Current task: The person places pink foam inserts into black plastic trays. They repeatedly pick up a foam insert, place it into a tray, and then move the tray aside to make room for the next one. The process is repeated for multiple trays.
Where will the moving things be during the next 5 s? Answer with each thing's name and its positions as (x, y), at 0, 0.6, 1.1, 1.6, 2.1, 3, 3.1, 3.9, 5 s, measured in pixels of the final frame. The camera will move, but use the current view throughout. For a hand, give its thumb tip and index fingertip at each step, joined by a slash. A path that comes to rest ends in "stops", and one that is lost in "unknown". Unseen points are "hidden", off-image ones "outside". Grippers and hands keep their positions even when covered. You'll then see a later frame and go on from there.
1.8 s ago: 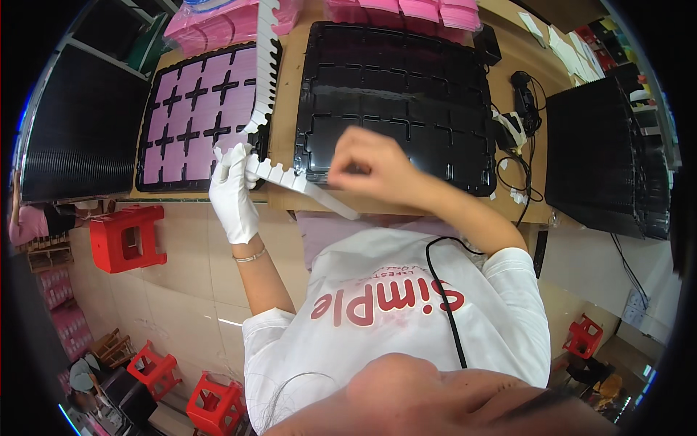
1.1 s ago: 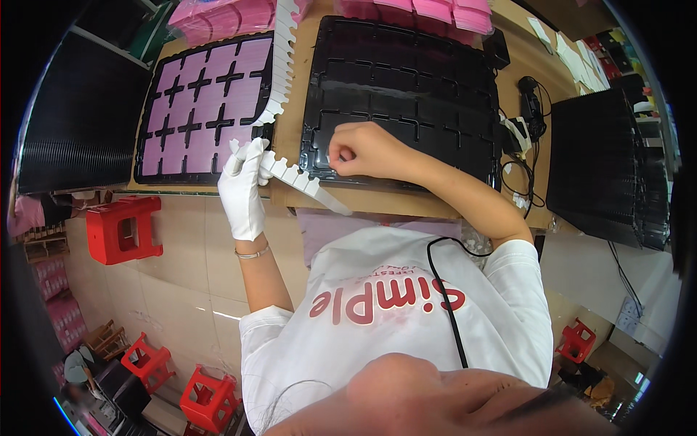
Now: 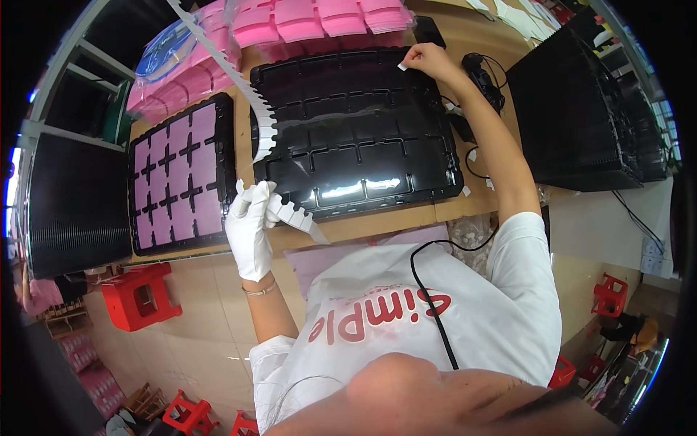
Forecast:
long white strip of adhesive tabs: (267, 133) (302, 121) (362, 110) (379, 40) (343, 53) (322, 71) (323, 73) (322, 80) (366, 74)
small white adhesive tab: (402, 66) (394, 141) hidden hidden hidden hidden hidden hidden hidden
left hand: (260, 187)/(270, 186) (280, 164)/(290, 164) (308, 148)/(311, 146) (358, 60)/(362, 60) (367, 45)/(371, 47) (376, 28)/(380, 29) (375, 29)/(379, 29) (363, 31)/(371, 34) (380, 19)/(387, 9)
right hand: (405, 62)/(409, 61) (397, 126)/(388, 134) (414, 157)/(411, 148) (417, 72)/(413, 70) (413, 77)/(401, 71) (400, 63)/(400, 62) (401, 64)/(401, 63) (398, 59)/(399, 57) (424, 85)/(420, 93)

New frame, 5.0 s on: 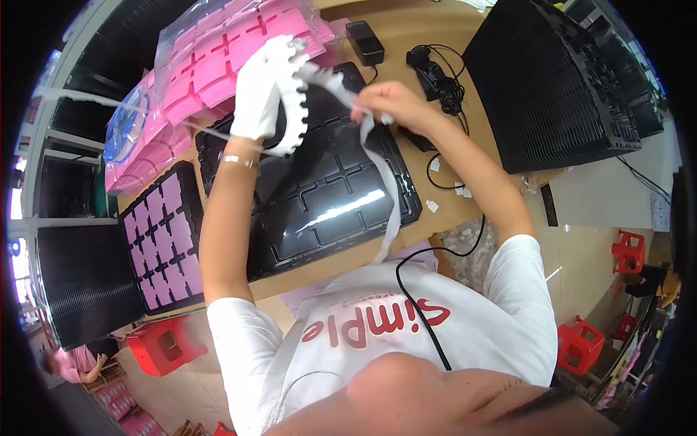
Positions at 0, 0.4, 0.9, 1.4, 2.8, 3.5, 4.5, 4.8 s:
long white strip of adhesive tabs: (294, 114) (236, 274) (246, 282) (244, 255) (173, 209) stops
pink foam insert sheet: hidden hidden hidden hidden (218, 58) (234, 54) (258, 106) (288, 156)
small white adhesive tab: hidden (356, 246) (362, 260) (386, 191) hidden hidden hidden hidden
left hand: (285, 55)/(294, 39) (284, 195)/(289, 173) (268, 233)/(283, 217) (282, 236)/(293, 218) (193, 190)/(191, 186) (272, 110)/(271, 98) (210, 175)/(206, 152) (236, 226)/(233, 224)
right hand: (359, 107)/(359, 115) (358, 228)/(346, 223) (374, 252)/(373, 249) (387, 186)/(395, 181) (279, 64)/(276, 53) (258, 53)/(259, 47) (339, 103)/(342, 95) (384, 185)/(393, 157)

